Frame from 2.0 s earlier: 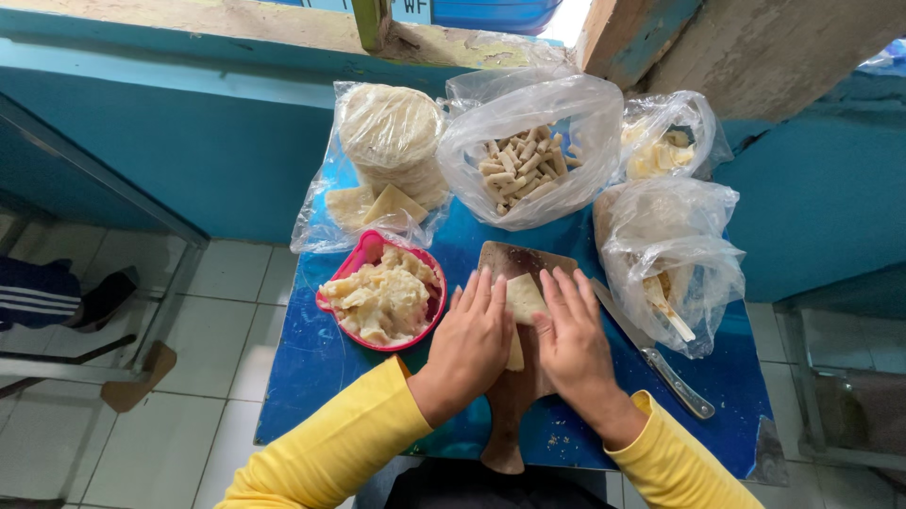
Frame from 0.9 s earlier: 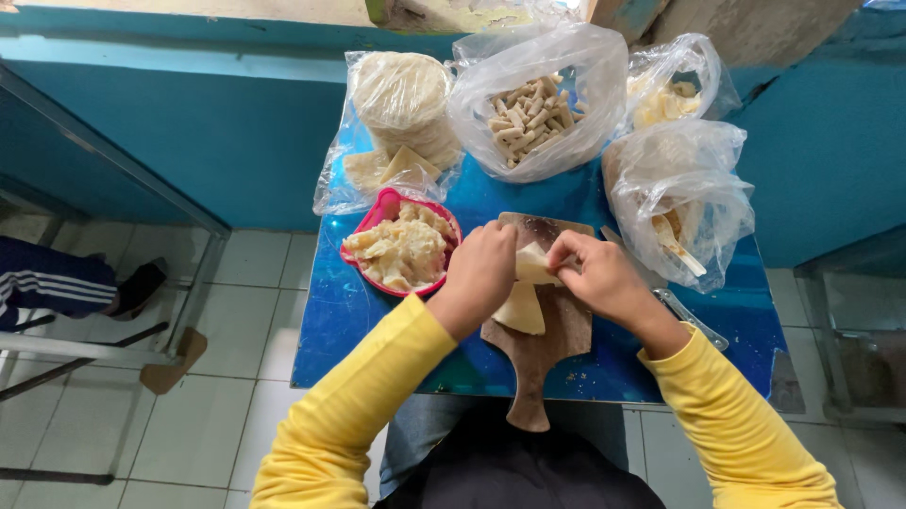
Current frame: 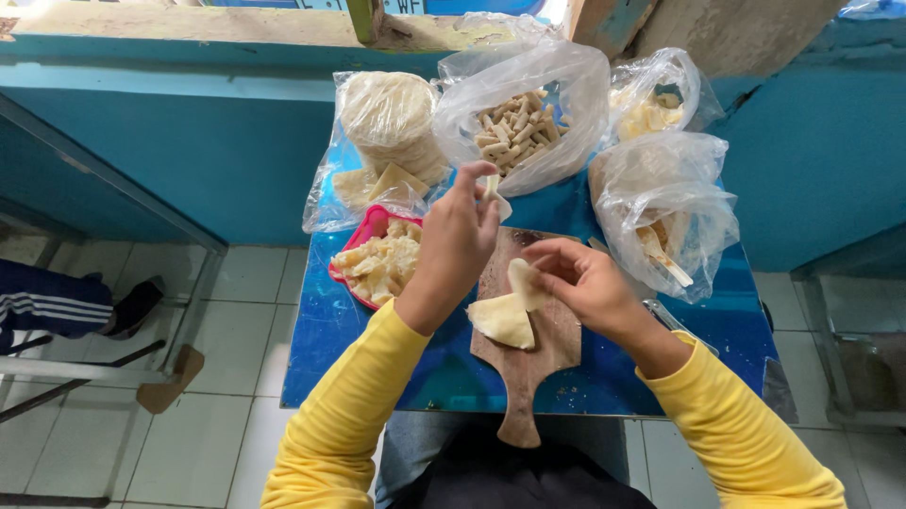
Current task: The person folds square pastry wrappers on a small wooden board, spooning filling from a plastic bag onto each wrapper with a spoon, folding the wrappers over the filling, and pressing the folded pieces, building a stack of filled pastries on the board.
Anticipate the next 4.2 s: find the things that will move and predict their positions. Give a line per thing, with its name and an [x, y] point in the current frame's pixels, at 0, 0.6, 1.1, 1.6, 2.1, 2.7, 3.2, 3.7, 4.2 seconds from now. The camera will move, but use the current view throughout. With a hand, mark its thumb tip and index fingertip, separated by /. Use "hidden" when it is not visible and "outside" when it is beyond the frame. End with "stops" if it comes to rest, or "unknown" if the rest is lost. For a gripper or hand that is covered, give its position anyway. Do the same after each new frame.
thin pale pastry wrapper: [525, 283] [523, 270] [532, 280] [520, 258] stops
thin pale pastry wrapper: [494, 198] [495, 233] [520, 264] [521, 273] stops
small stack of wedge-shaped pastry wrappers: [504, 320] [504, 320] [504, 320] [510, 324] [511, 278] [528, 288] [528, 293] [524, 296] [519, 295]
left hand: [495, 201]/[488, 171] [505, 247]/[499, 198] [519, 277]/[524, 226] [502, 337]/[486, 307] [513, 307]/[501, 295] [515, 286]/[547, 286] [521, 291]/[546, 293] [525, 297]/[548, 295] [520, 287]/[543, 290]
right hand: [537, 277]/[527, 253] [536, 264]/[539, 230] [536, 275]/[535, 245] [535, 279]/[541, 240] [528, 306]/[524, 293] [536, 284]/[541, 265] [546, 290]/[538, 277] [540, 290]/[531, 270] [543, 303]/[541, 293]

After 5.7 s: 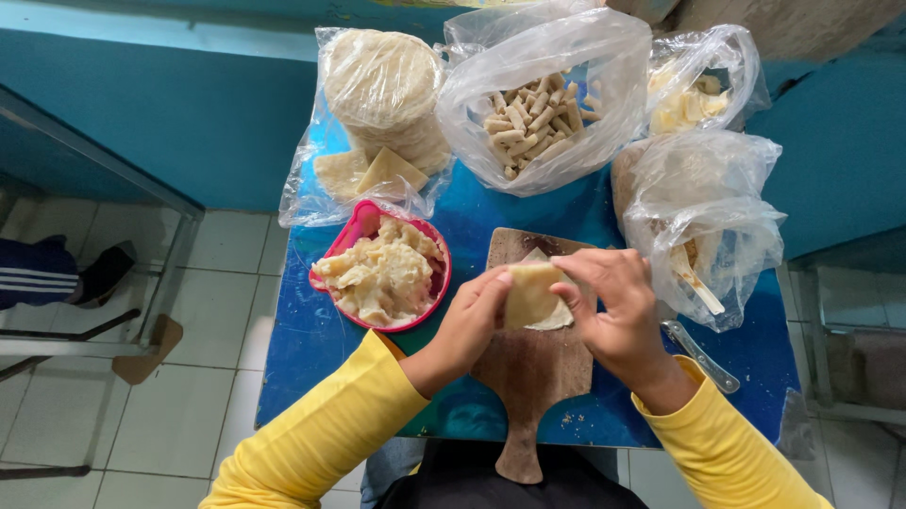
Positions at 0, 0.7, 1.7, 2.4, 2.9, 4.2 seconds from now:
small stack of wedge-shaped pastry wrappers: [532, 294] [525, 306] [496, 321] [486, 320] [522, 349] [478, 336]
left hand: [506, 275]/[535, 270] [512, 283]/[535, 280] [500, 334]/[498, 297] [485, 334]/[486, 299] [508, 350]/[528, 319] [447, 335]/[475, 313]
right hand: [554, 287]/[561, 263] [552, 310]/[554, 299] [548, 299]/[555, 293] [523, 332]/[531, 328] [541, 347]/[540, 325] [537, 342]/[543, 334]

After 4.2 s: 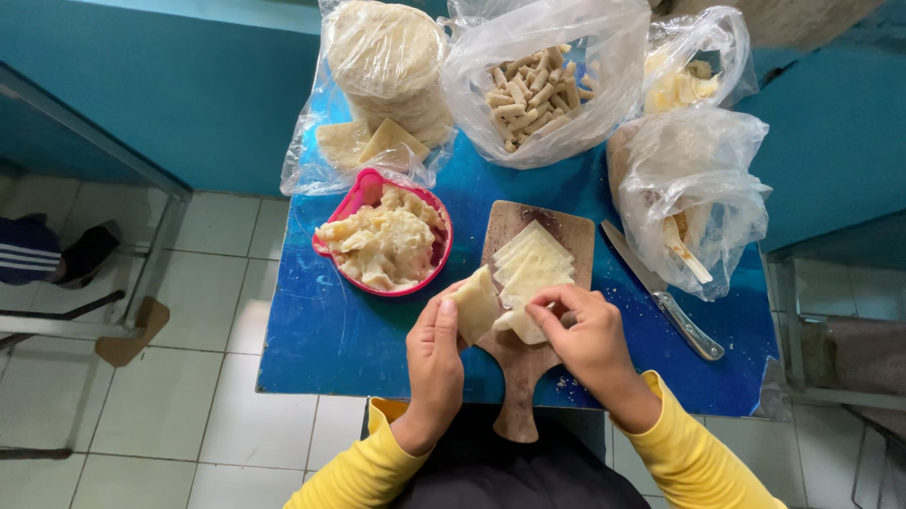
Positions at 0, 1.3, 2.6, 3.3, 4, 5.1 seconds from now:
small stack of wedge-shaped pastry wrappers: [474, 304] [519, 318] [484, 304] [516, 324] [511, 334] [501, 327]
left hand: [445, 302]/[472, 282] [511, 341]/[513, 291] [475, 321]/[480, 279] [501, 353]/[511, 293] [500, 343]/[521, 320] [518, 335]/[516, 305]
right hand: [531, 312]/[537, 304] [542, 332]/[545, 324] [541, 310]/[551, 308] [531, 352]/[535, 326] [584, 306]/[599, 285] [546, 323]/[557, 323]

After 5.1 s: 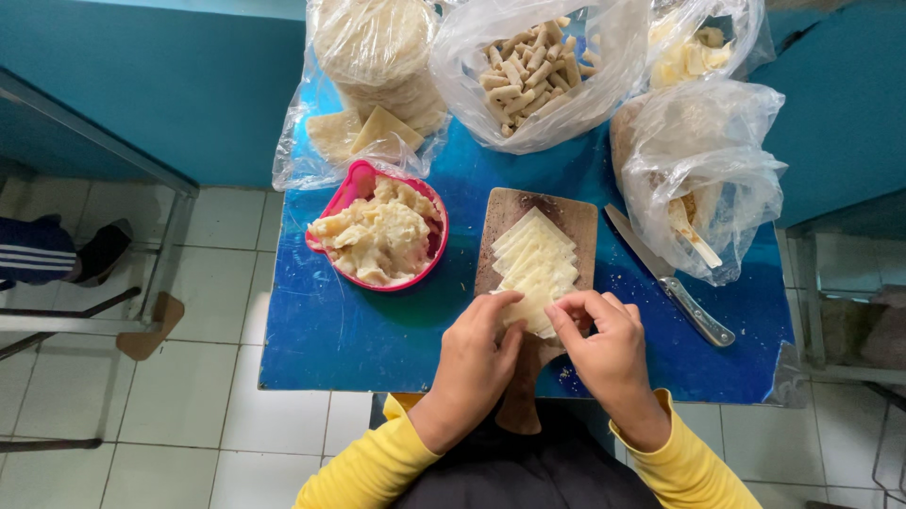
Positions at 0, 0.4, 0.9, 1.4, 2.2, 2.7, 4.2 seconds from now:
small stack of wedge-shaped pastry wrappers: [503, 317] [482, 287] [519, 317] [514, 325] [473, 310] [543, 338] [535, 329]
left hand: [520, 325]/[517, 295] [486, 304]/[488, 273] [500, 343]/[505, 270] [490, 333]/[493, 273] [466, 320]/[456, 261] [526, 360]/[537, 292] [355, 170]/[363, 161]
right hand: [550, 311]/[560, 311] [547, 310]/[558, 305] [524, 353]/[525, 338] [626, 299]/[611, 297] [515, 330]/[516, 320] [551, 350]/[559, 306] [597, 299]/[616, 273]

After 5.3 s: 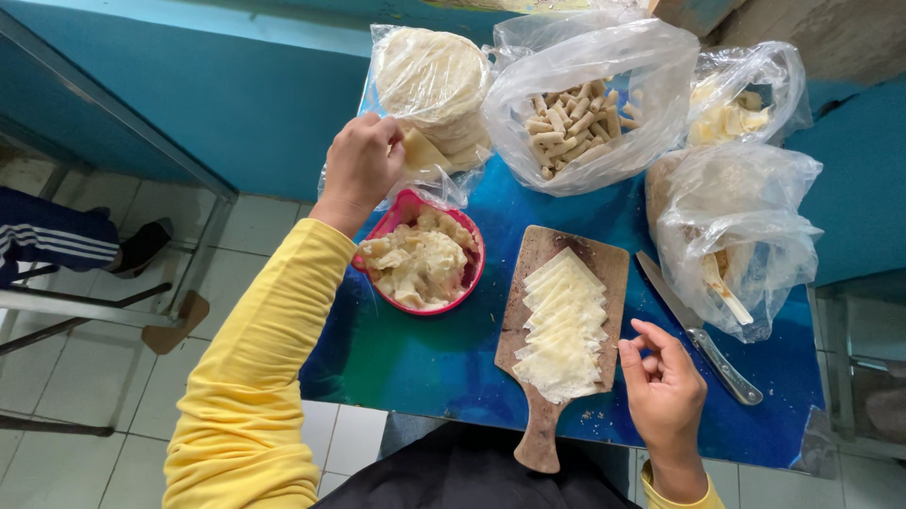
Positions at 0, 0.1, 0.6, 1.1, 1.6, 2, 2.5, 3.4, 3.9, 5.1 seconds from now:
wedge-shaped pastry wrapper: [420, 150] [419, 146] [397, 138] [580, 384] [551, 376] [565, 379] stops
left hand: [401, 138]/[399, 138] [402, 133]/[397, 134] [388, 108]/[393, 110] [557, 366]/[566, 352] [533, 384]/[524, 352] [523, 383]/[504, 354] [397, 349]/[362, 327] [409, 350]/[376, 327] [492, 384]/[500, 360] unknown
right hand: [622, 344]/[638, 321] [622, 343]/[636, 322] [621, 344]/[635, 323] [591, 396]/[591, 344] [567, 391]/[583, 356] [567, 368]/[590, 325] [434, 332]/[406, 291] [449, 326]/[454, 307] [586, 360]/[563, 336] [611, 344]/[555, 322]

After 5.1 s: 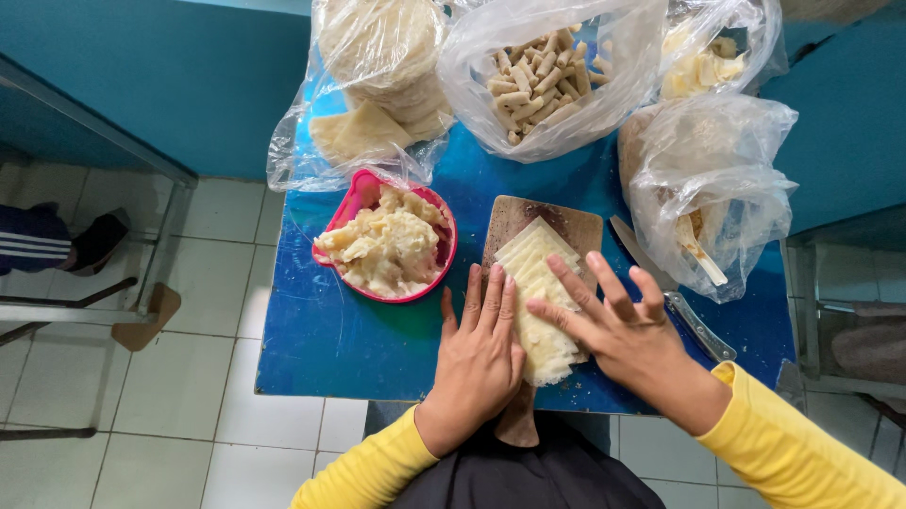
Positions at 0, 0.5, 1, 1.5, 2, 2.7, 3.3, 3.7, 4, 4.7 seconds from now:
right hand: [586, 310]/[529, 292] [588, 284]/[536, 259] [612, 270]/[544, 256] [587, 227]/[545, 204] [590, 237]/[548, 207] [602, 244]/[566, 219] [605, 276]/[536, 268] [596, 248]/[550, 219] [592, 351]/[527, 330] [597, 311]/[548, 285]

